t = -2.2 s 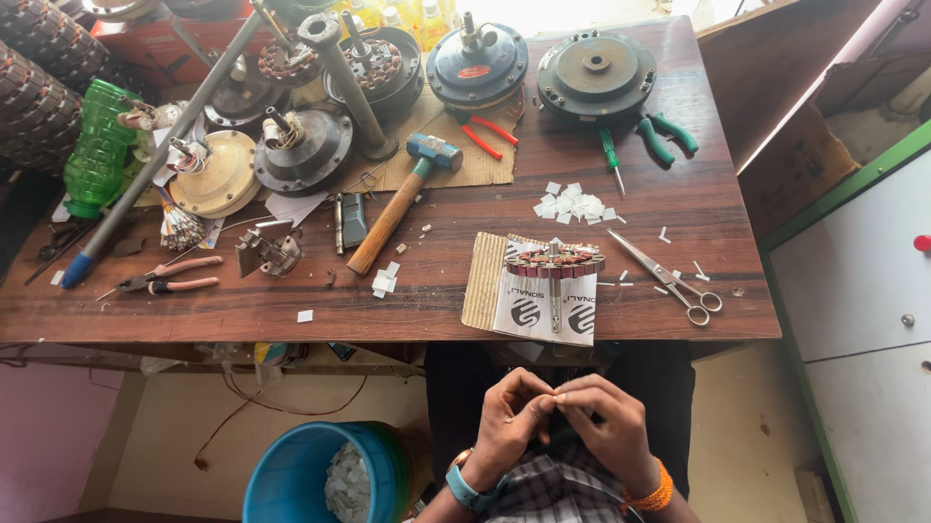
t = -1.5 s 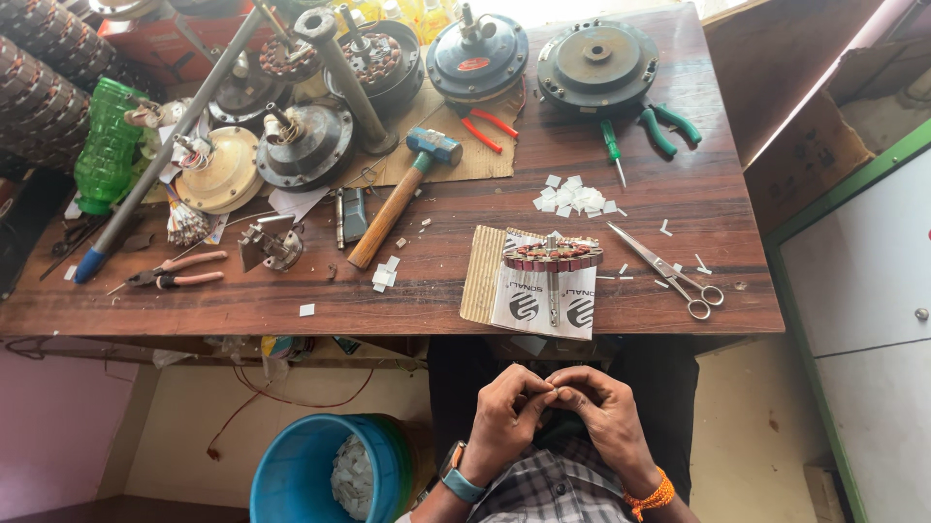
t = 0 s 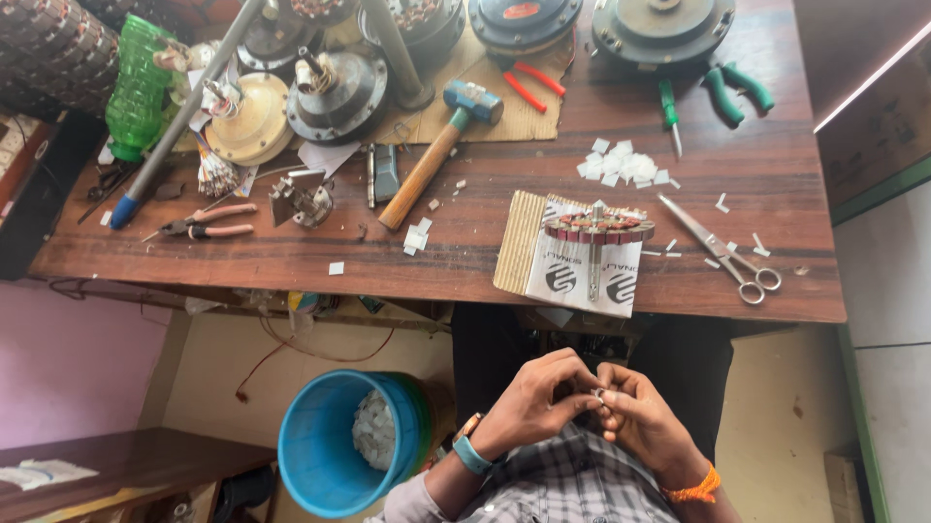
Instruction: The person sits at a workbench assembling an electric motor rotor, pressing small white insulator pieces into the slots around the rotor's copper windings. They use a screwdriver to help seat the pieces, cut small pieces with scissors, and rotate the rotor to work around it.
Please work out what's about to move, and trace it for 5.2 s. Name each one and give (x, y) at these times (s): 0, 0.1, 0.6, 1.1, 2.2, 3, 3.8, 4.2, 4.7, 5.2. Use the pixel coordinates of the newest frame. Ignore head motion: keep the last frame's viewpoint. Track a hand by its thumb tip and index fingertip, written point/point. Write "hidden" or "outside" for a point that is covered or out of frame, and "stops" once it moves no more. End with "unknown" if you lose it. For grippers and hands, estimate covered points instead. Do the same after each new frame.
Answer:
round motor rotor with copper windings and shaft: (598, 230) (598, 230) (598, 230) (598, 230) (574, 233) (573, 230) (570, 233) (574, 238) (573, 240) (567, 244)
small white insulator piece: (598, 392) (597, 398) (602, 408) (621, 385) (652, 355) (609, 253) (597, 254) (592, 254) hidden hidden
left hand: (596, 402)/(596, 388) (595, 399)/(587, 389) (598, 407)/(597, 397) (578, 285)/(587, 238) (573, 243)/(571, 210) (569, 242)/(578, 192) (566, 246)/(585, 213) (573, 244)/(581, 201) (570, 250)/(574, 209) (566, 253)/(568, 223)
right hand: (606, 392)/(604, 389) (603, 393)/(599, 391) (611, 405)/(606, 407) (628, 384)/(633, 386) (660, 358)/(664, 357) (617, 260)/(625, 262) (588, 254)/(595, 255) (590, 252)/(601, 259) (590, 253)/(600, 257) (583, 260)/(593, 265)

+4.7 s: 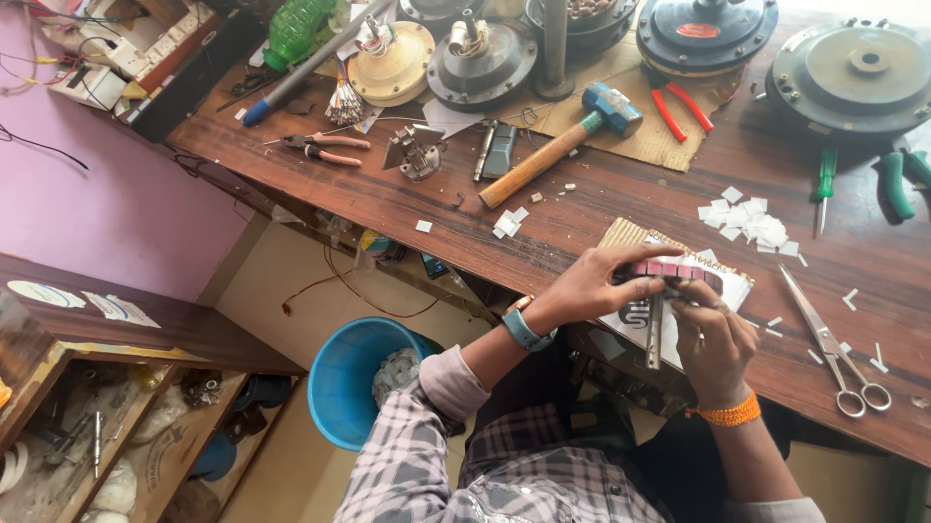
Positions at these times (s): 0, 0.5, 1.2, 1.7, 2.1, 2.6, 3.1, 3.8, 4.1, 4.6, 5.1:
round motor rotor with copper windings and shaft: (669, 279) (660, 281) (661, 285) (659, 264) (664, 274) (677, 274) (684, 277) (688, 269) (700, 279) (717, 282) (720, 284)
left hand: (662, 288)/(681, 249) (655, 289)/(668, 261) (654, 295)/(663, 273) (660, 274)/(663, 251) (660, 288)/(663, 262) (676, 289)/(685, 261) (682, 286)/(683, 267) (685, 285)/(691, 257) (695, 289)/(684, 276) (705, 291)/(689, 282) (712, 293)/(695, 284)
right hand: (677, 298)/(687, 306) (667, 302)/(677, 311) (665, 303)/(675, 313) (671, 293)/(671, 291) (707, 294)/(717, 296) (701, 287)/(708, 288) (705, 289)/(712, 279) (707, 289)/(706, 281) (713, 297)/(713, 291) (727, 297)/(726, 291) (733, 298)/(731, 291)

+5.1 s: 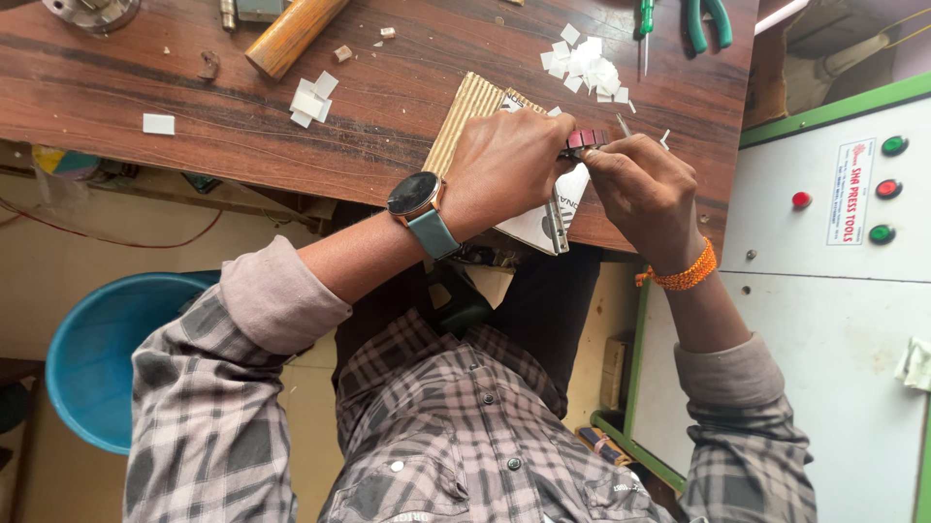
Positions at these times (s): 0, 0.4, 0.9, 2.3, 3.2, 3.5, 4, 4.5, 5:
round motor rotor with copper windings and shaft: (575, 145) (577, 144) (547, 131) (538, 122) (519, 157) (521, 169) (517, 181) (517, 173) (514, 182)
left hand: (564, 156)/(547, 149) (567, 160)/(548, 151) (543, 148)/(537, 130) (527, 141)/(531, 113) (503, 184)/(521, 137) (516, 198)/(514, 142) (522, 195)/(513, 161) (522, 189)/(513, 155) (512, 193)/(504, 167)
right hand: (588, 160)/(590, 154) (590, 164)/(587, 154) (582, 173)/(563, 141) (568, 162)/(552, 133) (525, 177)/(550, 137) (522, 188)/(543, 144) (527, 199)/(539, 157) (524, 189)/(534, 150) (520, 199)/(532, 161)

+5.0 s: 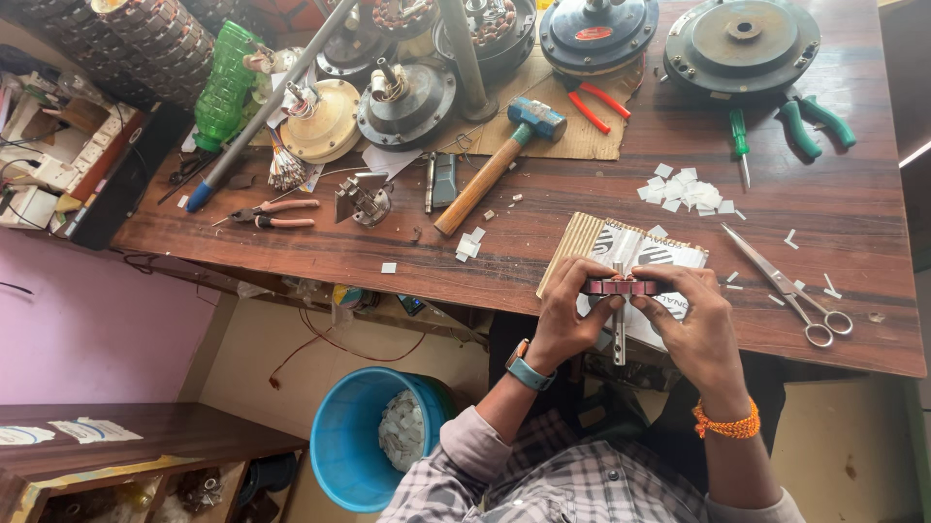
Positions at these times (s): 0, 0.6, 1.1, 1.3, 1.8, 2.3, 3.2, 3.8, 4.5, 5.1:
round motor rotor with copper windings and shaft: (623, 289) (621, 286) (617, 290) (617, 290) (620, 289) (613, 292) (623, 295) (626, 297) (616, 314) (631, 304)
left hand: (623, 299)/(610, 277) (625, 300)/(612, 273) (621, 297)/(607, 277) (619, 297)/(605, 277) (623, 295)/(607, 277) (617, 301)/(597, 273) (627, 301)/(607, 281) (631, 305)/(612, 281) (610, 339)/(601, 312) (615, 323)/(615, 291)
right hand: (629, 303)/(637, 271) (628, 299)/(632, 269) (623, 303)/(632, 260) (622, 303)/(631, 259) (629, 301)/(631, 272) (626, 306)/(630, 268) (632, 305)/(635, 267) (638, 309)/(639, 275) (630, 344)/(638, 316) (668, 311)/(670, 284)

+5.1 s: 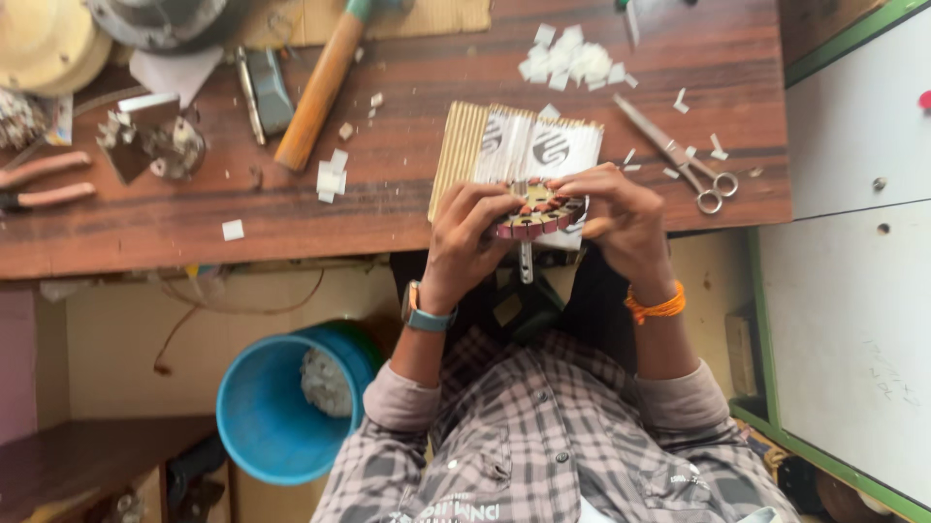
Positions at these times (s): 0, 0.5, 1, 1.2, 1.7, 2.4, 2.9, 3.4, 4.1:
round motor rotor with copper windings and shaft: (534, 211) (523, 150) (526, 157) (523, 158) (517, 152) (520, 149) (546, 213) (547, 209) (536, 197)
green-handled screwdriver: (630, 15) outside (622, 135) (597, 130) (558, 151) (667, 149) (666, 247) (631, 276) (596, 195)
left hand: (520, 232)/(515, 200) (524, 163)/(511, 118) (532, 171)/(519, 134) (534, 170)/(520, 133) (537, 165)/(526, 130) (524, 166)/(511, 130) (550, 245)/(548, 207) (556, 242)/(559, 208) (547, 212)/(550, 177)
right hand: (574, 211)/(570, 180) outside (612, 129)/(627, 99) (586, 132)/(594, 98) (546, 151)/(547, 127) (646, 138)/(645, 119) (639, 245)/(664, 218) (598, 265)/(618, 249) (579, 194)/(583, 160)

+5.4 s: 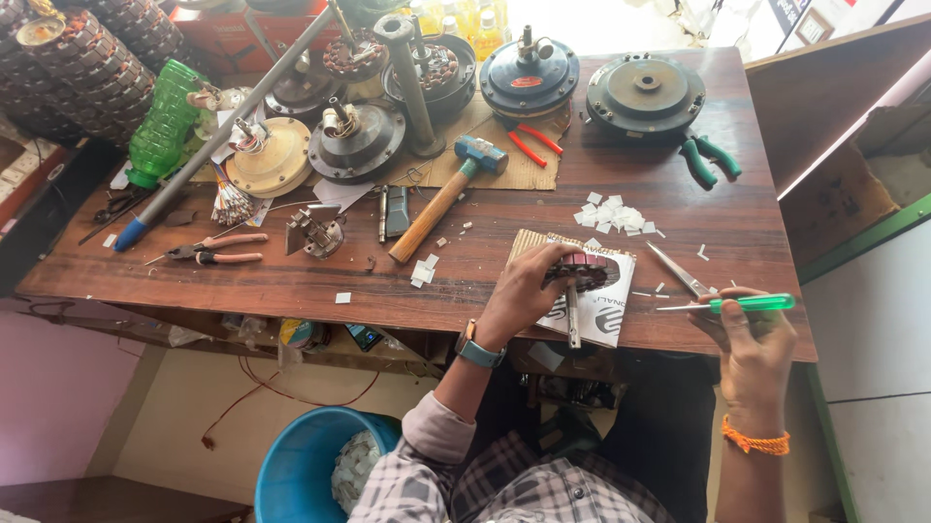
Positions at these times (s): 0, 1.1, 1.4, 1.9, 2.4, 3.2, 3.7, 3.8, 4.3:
green-handled screwdriver: (726, 305) (694, 316) stops
right hand: (728, 299)/(722, 292) (687, 316)/(684, 307) stops

